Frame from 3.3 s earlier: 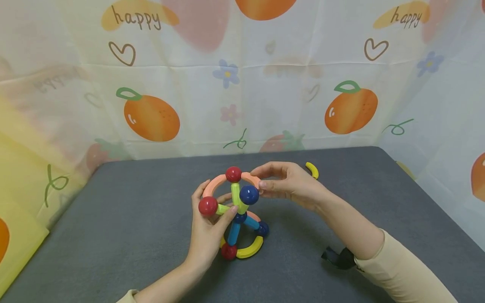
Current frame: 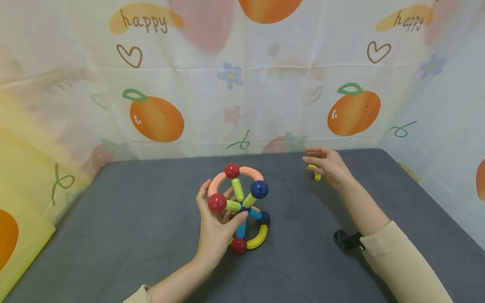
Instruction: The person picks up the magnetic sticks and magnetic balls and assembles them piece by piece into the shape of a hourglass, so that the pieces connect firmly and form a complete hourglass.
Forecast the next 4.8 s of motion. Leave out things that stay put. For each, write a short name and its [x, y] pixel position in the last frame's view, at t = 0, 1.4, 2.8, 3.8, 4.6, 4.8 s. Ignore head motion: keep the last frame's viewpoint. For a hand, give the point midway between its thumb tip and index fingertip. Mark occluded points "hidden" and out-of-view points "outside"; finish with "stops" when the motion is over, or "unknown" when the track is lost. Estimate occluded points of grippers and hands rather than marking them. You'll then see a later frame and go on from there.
yellow curved magnetic stick: [315, 172] [312, 171] [277, 208] [262, 215] [250, 211] [250, 209]
right hand: [299, 153] [307, 169] [269, 205] [256, 210] [244, 207] [243, 205]

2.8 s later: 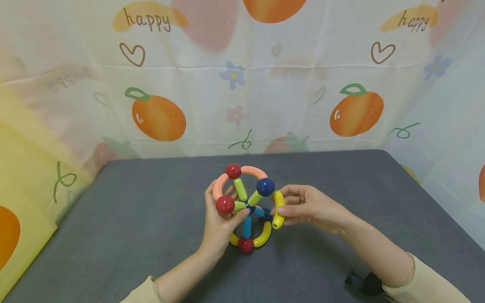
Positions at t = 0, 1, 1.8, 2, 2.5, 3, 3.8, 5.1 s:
yellow curved magnetic stick: [280, 209] [265, 215] [254, 211] [253, 210] [254, 209] [253, 209] [254, 209] [258, 211]
left hand: [231, 194] [231, 194] [231, 196] [231, 195] [232, 196] [222, 191] [227, 183] [229, 184]
right hand: [271, 205] [258, 210] [246, 207] [245, 205] [246, 208] [274, 177] [255, 167] [258, 168]

